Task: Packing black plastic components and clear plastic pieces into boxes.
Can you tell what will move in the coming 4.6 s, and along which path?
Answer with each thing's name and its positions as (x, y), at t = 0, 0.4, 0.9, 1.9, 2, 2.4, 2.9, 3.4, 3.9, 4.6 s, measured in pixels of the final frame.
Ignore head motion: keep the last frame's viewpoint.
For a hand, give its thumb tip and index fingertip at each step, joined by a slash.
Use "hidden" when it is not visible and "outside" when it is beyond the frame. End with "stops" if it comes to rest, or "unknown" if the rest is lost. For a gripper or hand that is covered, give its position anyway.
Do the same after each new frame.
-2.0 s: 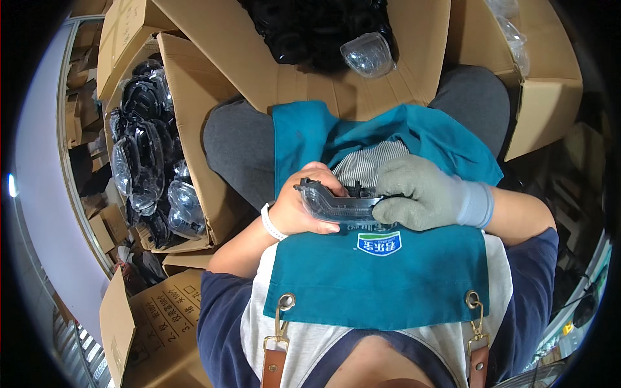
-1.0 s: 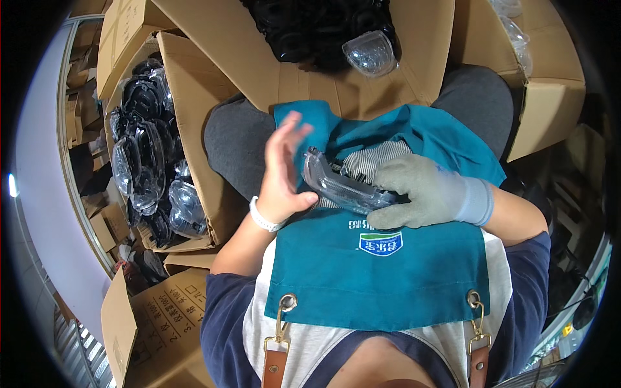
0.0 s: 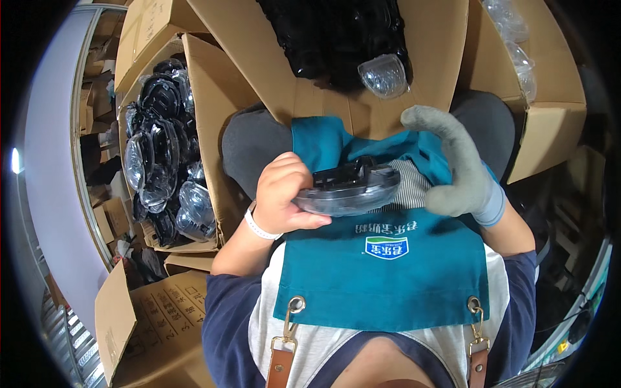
black housing with clear cover fitted: (347, 189) (347, 153) (341, 140) (325, 167) (323, 170) (325, 170) (318, 138) (157, 184) (115, 193) hidden
clear plastic lens cover: (382, 77) (382, 77) (382, 77) (382, 77) (382, 77) (372, 73) (373, 74) (364, 73) (371, 73) outside
left hand: (335, 228)/(309, 192) (340, 184)/(310, 137) (284, 116)/(296, 132) (312, 144)/(353, 131) (311, 145)/(354, 130) (291, 143)/(328, 118) (280, 125)/(307, 98) (139, 213)/(137, 186) (115, 217)/(119, 206) (360, 76)/(352, 56)
right hand: (424, 201)/(419, 121) (389, 186)/(371, 138) (384, 194)/(407, 105) (421, 79)/(414, 40) (406, 70)/(403, 34) (365, 81)/(375, 52) (371, 82)/(379, 51) (357, 34)/(360, 22) (397, 25)/(367, 20) outside

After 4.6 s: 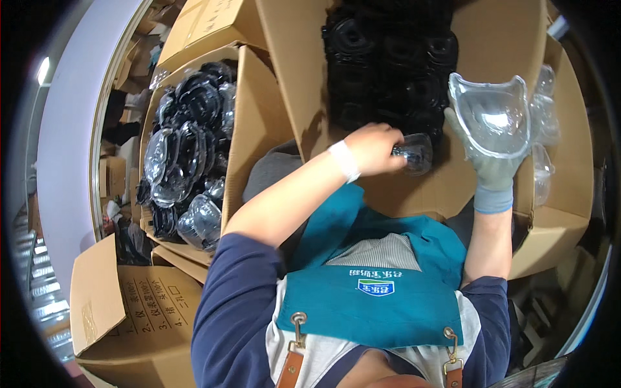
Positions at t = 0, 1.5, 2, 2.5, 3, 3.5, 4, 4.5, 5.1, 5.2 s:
clear plastic lens cover: (490, 114) (442, 122) (446, 150) (440, 146) (425, 143) (435, 124) (405, 140) (409, 146) (390, 162) (390, 163)
black plastic housing: hidden (405, 111) (422, 149) (422, 146) (417, 143) (433, 133) (407, 145) (410, 151) (396, 167) (397, 168)
left hand: (398, 158)/(397, 135) (403, 122)/(399, 108) (431, 164)/(417, 108) (438, 173)/(410, 98) (439, 154)/(424, 103) (407, 126)/(408, 116) (353, 103)/(373, 97) (394, 140)/(381, 117) (400, 179)/(379, 149) (402, 182)/(379, 148)
right hand: (501, 120)/(496, 86) (447, 115)/(457, 100) (455, 177)/(464, 119) (451, 175)/(463, 112) (449, 150)/(453, 108) (438, 137)/(457, 103) (456, 141)/(442, 122) (454, 121)/(436, 111) (428, 154)/(411, 163) (427, 166)/(415, 179)

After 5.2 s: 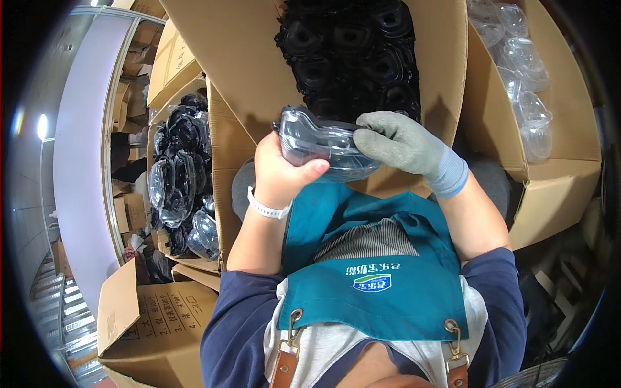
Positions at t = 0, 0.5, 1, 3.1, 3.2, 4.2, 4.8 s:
clear plastic lens cover: (328, 146) (327, 159) (321, 155) (329, 270) (329, 271) (333, 228) (312, 210)
black plastic housing: (328, 149) (329, 157) (323, 159) (326, 255) (327, 256) (323, 210) (306, 190)
left hand: (328, 160)/(314, 135) (325, 180)/(308, 148) (316, 174)/(302, 148) (319, 283)/(309, 271) (319, 284)/(309, 273) (312, 246)/(312, 219) (292, 198)/(276, 178)
right hand: (354, 139)/(355, 155) (354, 160)/(354, 171) (336, 192)/(354, 160) (336, 280)/(349, 254) (336, 283)/(350, 256) (340, 247)/(332, 209) (338, 220)/(329, 181)

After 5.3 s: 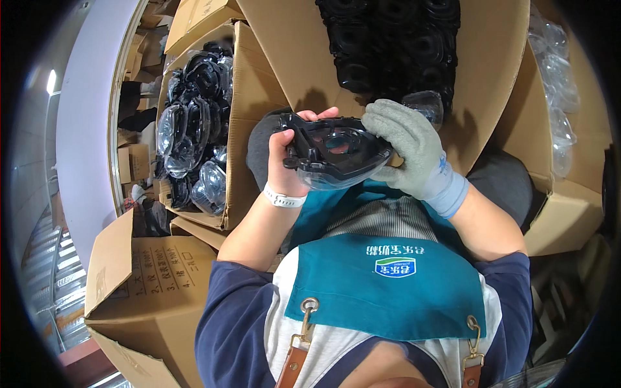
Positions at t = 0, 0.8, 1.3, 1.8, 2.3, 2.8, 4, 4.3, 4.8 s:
clear plastic lens cover: (340, 175) (329, 177) (171, 191) hidden hidden hidden hidden hidden hidden
black plastic housing: (336, 145) (325, 153) (167, 197) hidden hidden hidden hidden hidden hidden
clear plastic lens cover: (423, 108) (423, 108) (415, 108) (425, 107) (423, 113) (419, 74) (378, 137) (399, 109) (396, 93)
black plastic housing: hidden hidden hidden hidden hidden hidden (374, 93) (387, 82) (377, 77)
left hand: (286, 130)/(315, 116) (277, 142)/(305, 129) (148, 193)/(143, 199) (178, 208)/(176, 226) (399, 84)/(391, 73) (381, 97)/(368, 97) (366, 66)/(369, 48) (389, 80)/(341, 37) (378, 66)/(378, 54)
right hand: (369, 168)/(368, 119) (368, 167)/(378, 119) (381, 126)/(386, 95) (403, 114)/(426, 93) (410, 114)/(426, 93) (405, 64)/(437, 64) (397, 80)/(365, 80) (428, 62)/(390, 58) (403, 78)/(410, 62)

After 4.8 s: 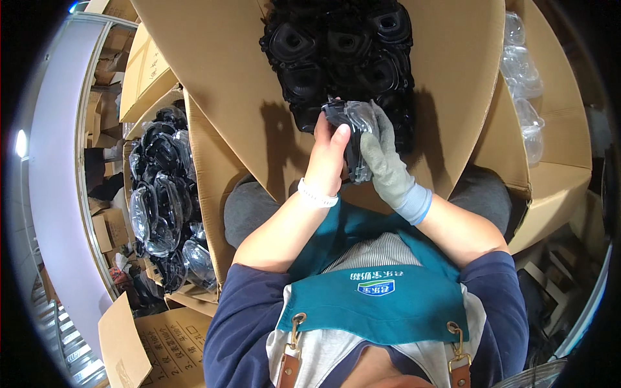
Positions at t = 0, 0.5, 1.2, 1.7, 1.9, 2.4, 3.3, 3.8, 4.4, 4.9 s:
clear plastic lens cover: (361, 139) (366, 130) (358, 132) (340, 139) (348, 144) (349, 142) (348, 140) (349, 137) (341, 156) (350, 140)
black plastic housing: (341, 131) (341, 126) (341, 135) (339, 142) (346, 146) (347, 145) (349, 143) (349, 139) (342, 158) (351, 143)
left hand: (340, 123)/(337, 103) (347, 141)/(331, 98) (364, 148)/(339, 103) (313, 145)/(342, 92) (321, 153)/(347, 96) unknown
right hand: (370, 136)/(371, 106) (360, 159)/(384, 95) (361, 154)/(370, 95) (366, 125)/(372, 94) (383, 136)/(349, 112) (386, 125)/(349, 116) (380, 124)/(350, 114) (378, 122)/(348, 110) (366, 145)/(347, 115) (374, 132)/(354, 103)

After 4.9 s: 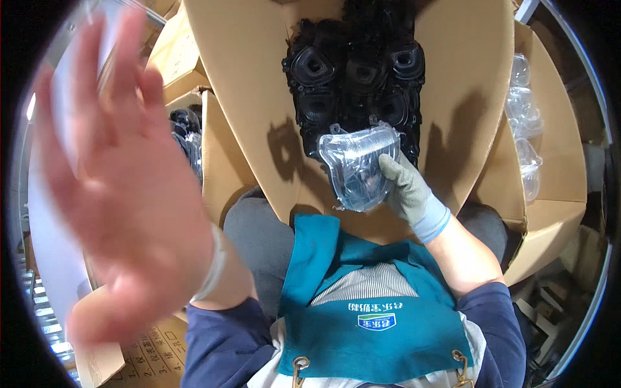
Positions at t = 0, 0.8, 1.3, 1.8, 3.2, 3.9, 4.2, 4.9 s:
clear plastic lens cover: (359, 166) (347, 171) (362, 183) (340, 177) (381, 150) (366, 195) (365, 246) (357, 330)
black plastic housing: (359, 169) (352, 173) (364, 185) (345, 172) (380, 153) (354, 194) (356, 304) (360, 307)
right hand: (383, 159)/(365, 132) (361, 198)/(360, 154) (387, 166)/(384, 167) (366, 190)/(367, 193) (421, 126)/(389, 121) (387, 166)/(401, 139) (358, 322)/(369, 306) (366, 331)/(382, 327)

